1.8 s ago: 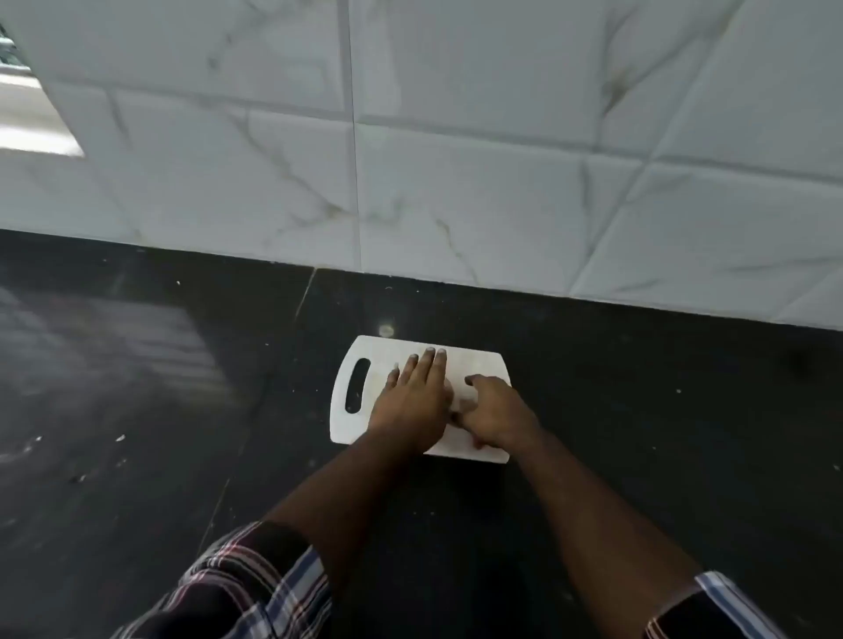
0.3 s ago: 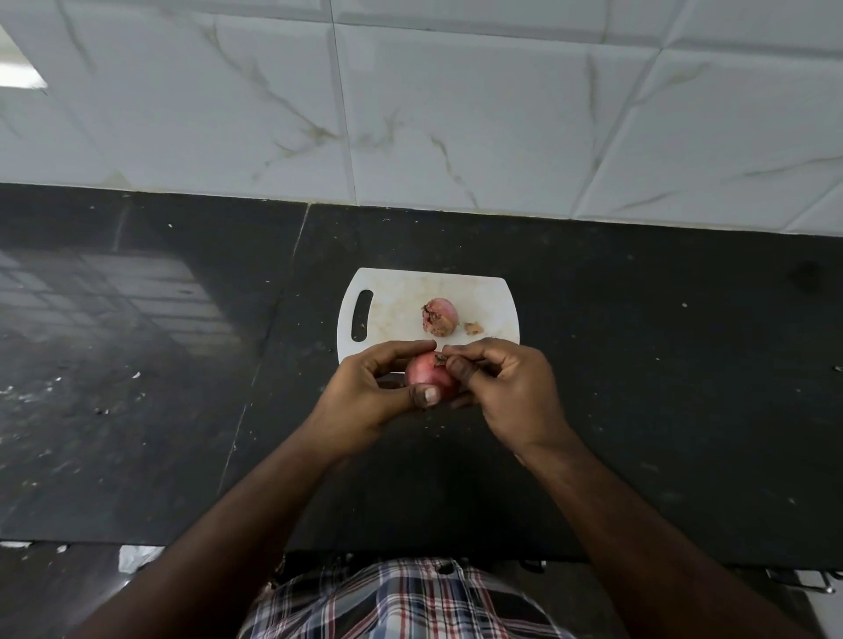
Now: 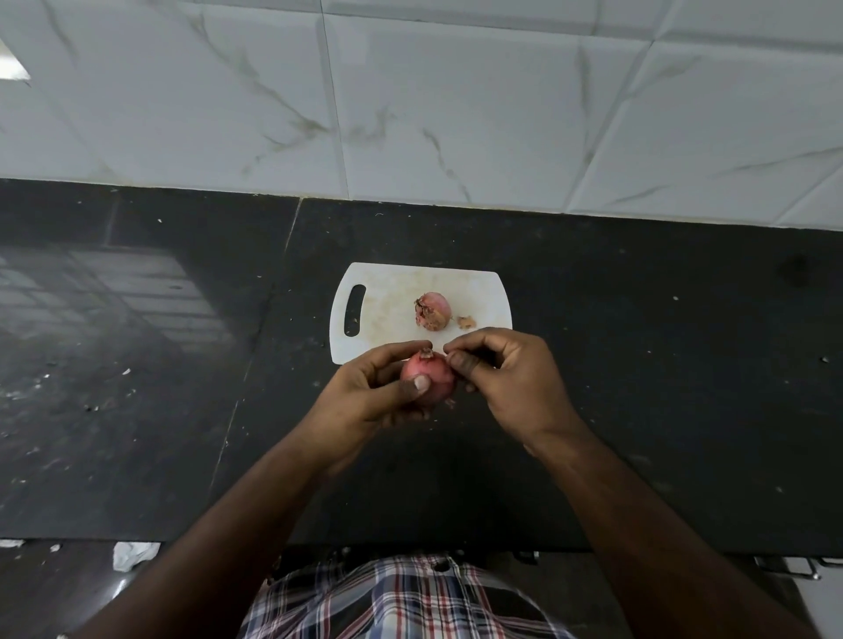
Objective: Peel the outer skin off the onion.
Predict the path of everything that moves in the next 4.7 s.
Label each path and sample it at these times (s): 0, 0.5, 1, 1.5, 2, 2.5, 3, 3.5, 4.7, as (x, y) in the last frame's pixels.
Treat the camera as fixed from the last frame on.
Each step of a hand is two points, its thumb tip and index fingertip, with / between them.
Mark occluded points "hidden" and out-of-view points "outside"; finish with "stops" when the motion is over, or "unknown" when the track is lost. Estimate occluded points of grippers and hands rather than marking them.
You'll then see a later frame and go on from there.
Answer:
red onion: (428, 377) (403, 384) (413, 382) (411, 384) (401, 383) (410, 396) (403, 402) (396, 431) (419, 401)
left hand: (424, 383)/(430, 348) (388, 385)/(412, 357) (426, 396)/(427, 358) (427, 402)/(424, 360) (409, 393)/(410, 351) (415, 414)/(418, 371) (395, 409)/(412, 375) (400, 435)/(404, 406) (419, 417)/(422, 374)
right hand: (451, 355)/(444, 346) (468, 409)/(456, 389) (420, 364)/(414, 352) (433, 357)/(422, 342) (478, 379)/(455, 371) (417, 375)/(413, 360) (468, 382)/(462, 385) (445, 498)/(451, 446) (430, 393)/(427, 372)

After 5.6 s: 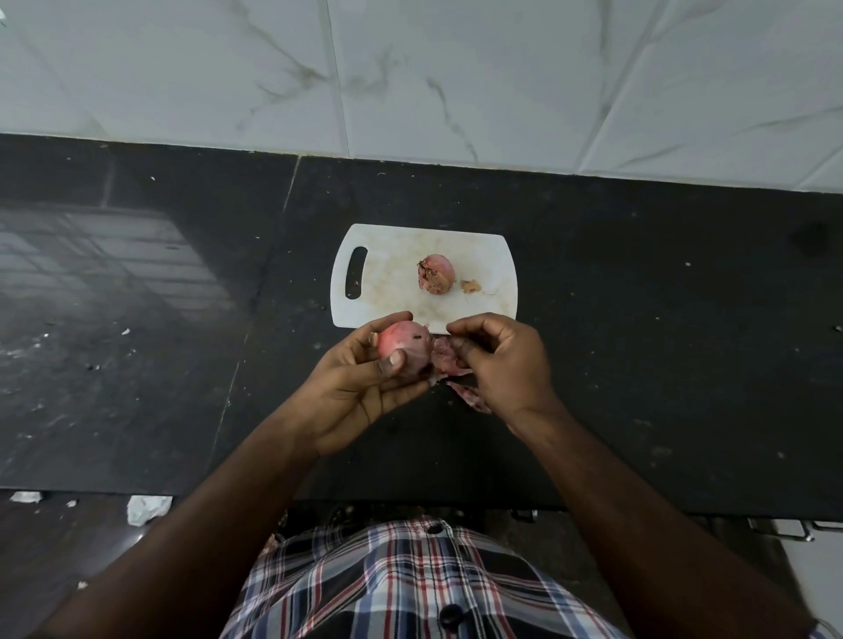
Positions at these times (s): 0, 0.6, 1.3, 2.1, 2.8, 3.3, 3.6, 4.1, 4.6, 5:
red onion: (403, 348) (421, 354) (425, 345) (405, 337) (407, 349) (401, 353) (406, 355) (398, 378) (403, 374) (404, 367)
left hand: (413, 363)/(419, 320) (425, 381)/(426, 328) (421, 353)/(428, 317) (391, 333)/(410, 333) (394, 344)/(412, 335) (385, 345)/(410, 344) (390, 347)/(415, 349) (398, 374)/(404, 353) (411, 391)/(406, 349) (422, 394)/(411, 341)
right hand: (455, 339)/(447, 328) (424, 350)/(423, 324) (463, 333)/(449, 321) (421, 350)/(427, 325) (404, 364)/(416, 319) (460, 343)/(437, 327) (452, 343)/(445, 343) (457, 384)/(446, 370) (442, 359)/(439, 346) (422, 364)/(413, 350)

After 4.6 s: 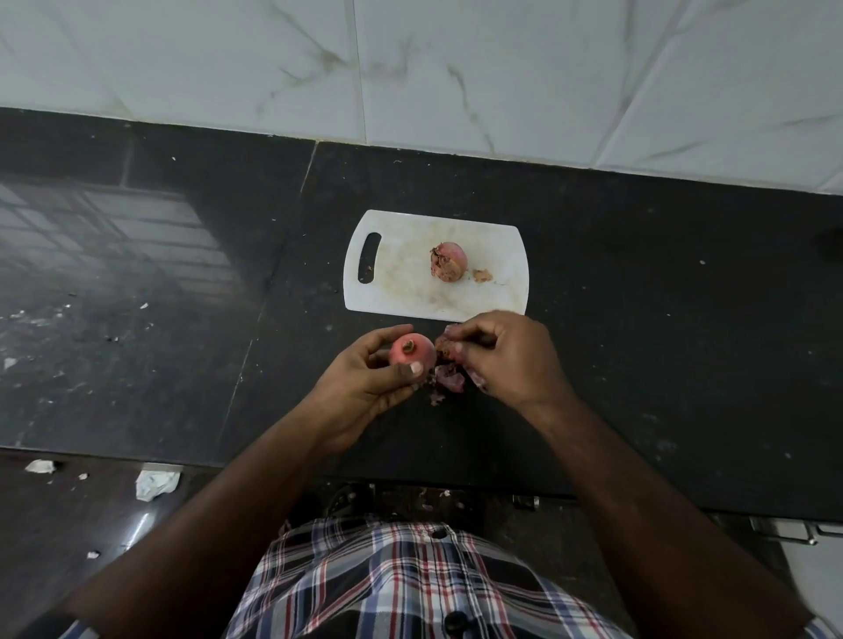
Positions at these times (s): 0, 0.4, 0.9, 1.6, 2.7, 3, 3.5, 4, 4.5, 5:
red onion: (412, 356) (414, 348) (423, 346) (415, 340) (411, 335) (415, 334) (413, 341) (415, 339) (410, 340) (411, 347)
left hand: (421, 371)/(417, 332) (431, 374)/(422, 324) (430, 369)/(430, 315) (426, 359)/(429, 322) (413, 331)/(424, 311) (423, 327)/(427, 311) (405, 319)/(432, 324) (425, 349)/(430, 318) (403, 320)/(426, 324) (411, 353)/(430, 325)
right hand: (452, 343)/(449, 331) (432, 346)/(424, 332) (458, 318)/(450, 316) (439, 335)/(440, 336) (433, 321)/(431, 290) (441, 315)/(434, 290) (445, 312)/(429, 292) (450, 302)/(443, 285) (439, 308)/(423, 289) (454, 305)/(440, 287)

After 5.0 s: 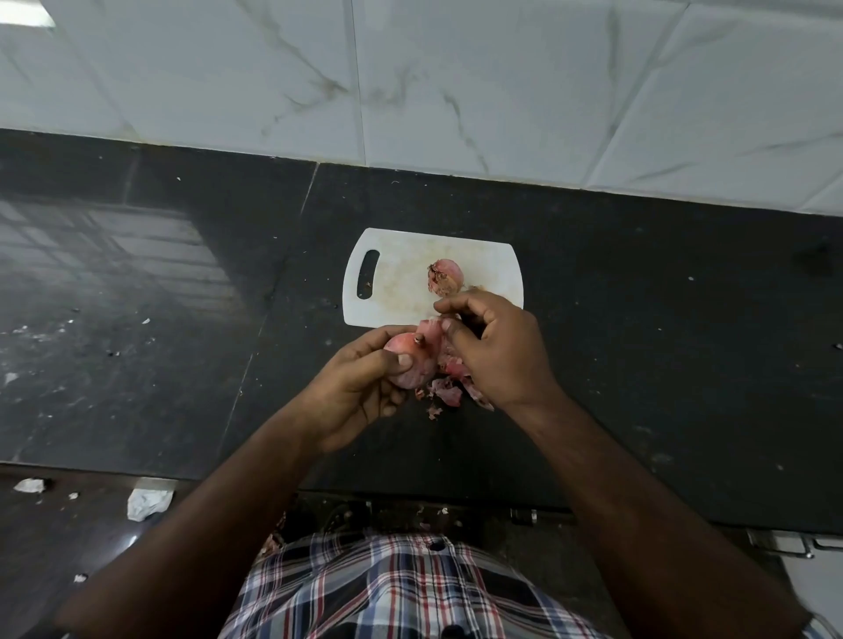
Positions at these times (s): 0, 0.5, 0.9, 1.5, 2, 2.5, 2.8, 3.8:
red onion: (410, 360) (391, 347) (411, 349) (414, 345) (417, 355) (420, 343) (420, 351) (414, 338)
left hand: (409, 365)/(427, 339) (385, 349)/(412, 328) (400, 355)/(414, 327) (407, 354)/(414, 319) (404, 360)/(421, 322) (423, 367)/(425, 315) (432, 378)/(424, 321) (419, 373)/(412, 318)
right hand: (451, 319)/(437, 302) (477, 339)/(466, 327) (411, 343)/(416, 314) (432, 327)/(425, 313) (431, 334)/(426, 322) (437, 328)/(433, 320) (450, 330)/(445, 329) (441, 323)/(431, 310)

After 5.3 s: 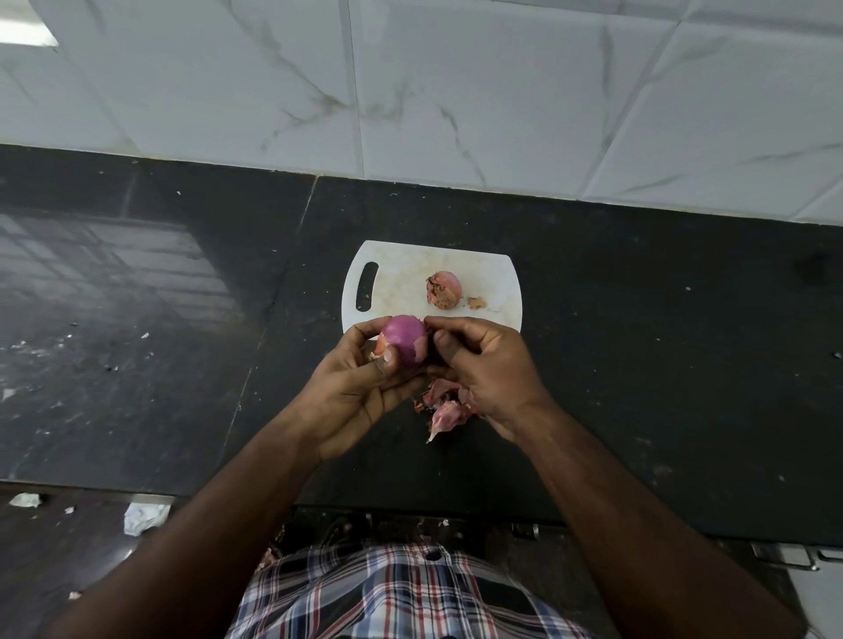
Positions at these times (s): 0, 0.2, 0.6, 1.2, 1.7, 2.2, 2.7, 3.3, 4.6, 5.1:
red onion: (403, 340) (407, 342) (410, 344) (406, 342) (402, 349) (410, 355) (406, 353) (418, 351) (410, 347) (400, 344)
left hand: (406, 359)/(406, 322) (410, 360)/(406, 327) (419, 366)/(416, 319) (410, 360)/(413, 317) (410, 362)/(414, 323) (414, 373)/(420, 324) (417, 380)/(410, 324) (420, 385)/(419, 327) (412, 373)/(416, 320) (403, 357)/(412, 315)
right hand: (431, 342)/(424, 321) (412, 350)/(419, 317) (414, 339)/(416, 322) (434, 345)/(427, 322) (455, 331)/(446, 323) (414, 350)/(416, 323) (423, 354)/(423, 325) (434, 348)/(433, 334) (435, 345)/(435, 322) (460, 348)/(453, 335)

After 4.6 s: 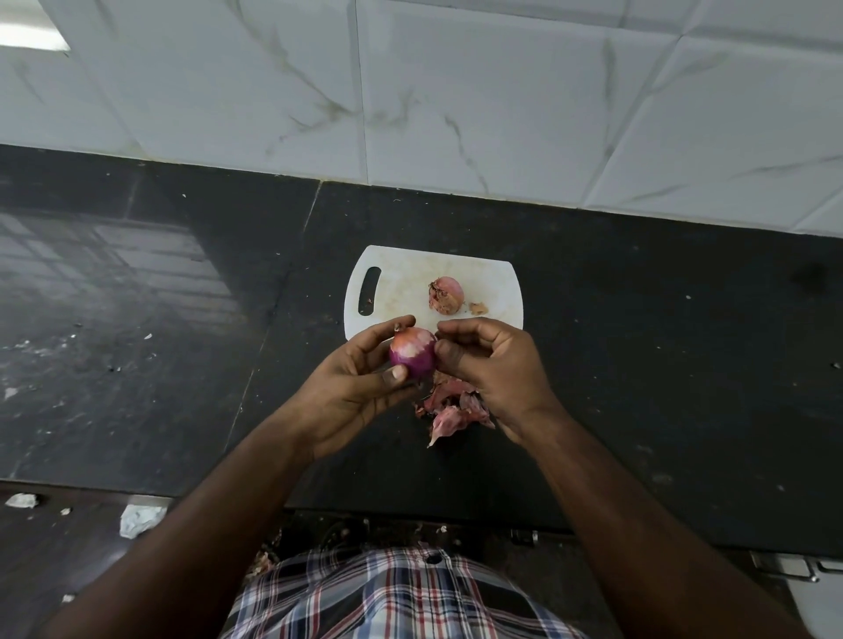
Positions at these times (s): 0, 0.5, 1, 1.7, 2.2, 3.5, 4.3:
left hand: (415, 377)/(419, 325) (406, 362)/(415, 320) (408, 367)/(420, 330) (416, 376)/(429, 338) (415, 372)/(428, 333) (415, 355)/(411, 331) (398, 349)/(406, 339)
right hand: (438, 350)/(438, 327) (462, 354)/(455, 340) (414, 365)/(421, 321) (437, 333)/(428, 326) (441, 328)/(432, 324) (437, 352)/(429, 349) (438, 375)/(441, 344)

